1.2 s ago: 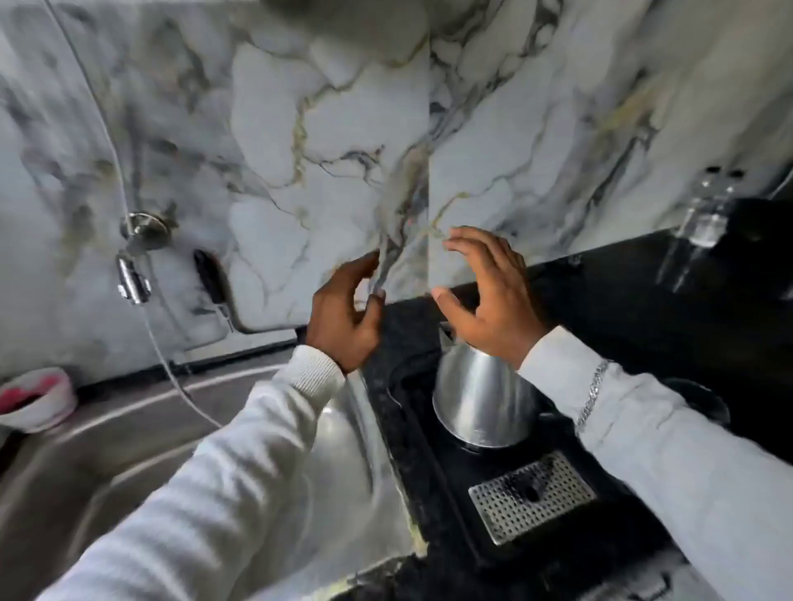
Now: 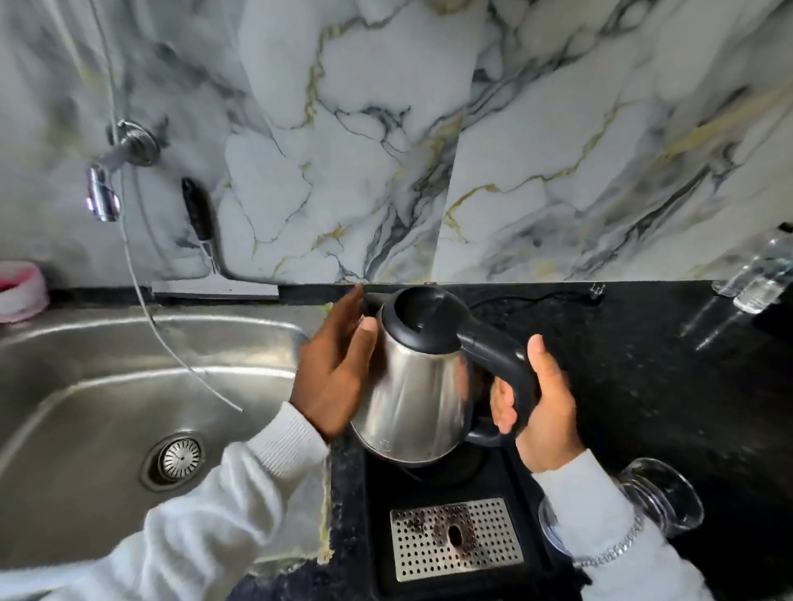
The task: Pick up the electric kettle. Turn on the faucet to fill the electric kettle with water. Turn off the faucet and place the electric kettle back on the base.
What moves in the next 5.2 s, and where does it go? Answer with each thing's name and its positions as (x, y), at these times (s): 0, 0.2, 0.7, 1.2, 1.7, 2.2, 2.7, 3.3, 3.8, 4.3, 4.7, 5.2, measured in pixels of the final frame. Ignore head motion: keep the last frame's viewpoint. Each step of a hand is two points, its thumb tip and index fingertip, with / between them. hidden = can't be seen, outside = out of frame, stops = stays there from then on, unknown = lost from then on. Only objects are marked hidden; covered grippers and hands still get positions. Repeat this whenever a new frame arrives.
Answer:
steel electric kettle with black handle: (419, 384) (337, 389) (104, 404) (103, 329) (117, 285) (127, 316) (118, 300) (102, 299) (105, 299) (103, 300) (125, 338) (253, 361)
left hand: (375, 321)/(369, 289) (336, 319)/(334, 281) (161, 319)/(201, 281) (43, 186)/(29, 161) (69, 214)/(92, 200) (134, 220)/(80, 145) (79, 198)/(93, 198) (88, 206)/(104, 202) (92, 205)/(99, 196) (70, 187)/(80, 167) (100, 300)/(102, 242) (190, 292)/(229, 292)
right hand: (528, 338)/(509, 412) (437, 330)/(425, 403) (247, 325)/(243, 398) (228, 294)/(195, 336) (218, 265)/(202, 318) (117, 371)/(106, 426) (207, 274)/(189, 314) (189, 266)/(170, 306) (191, 264)/(174, 304) (199, 267)/(201, 322) (240, 283)/(228, 339) (374, 298)/(355, 359)

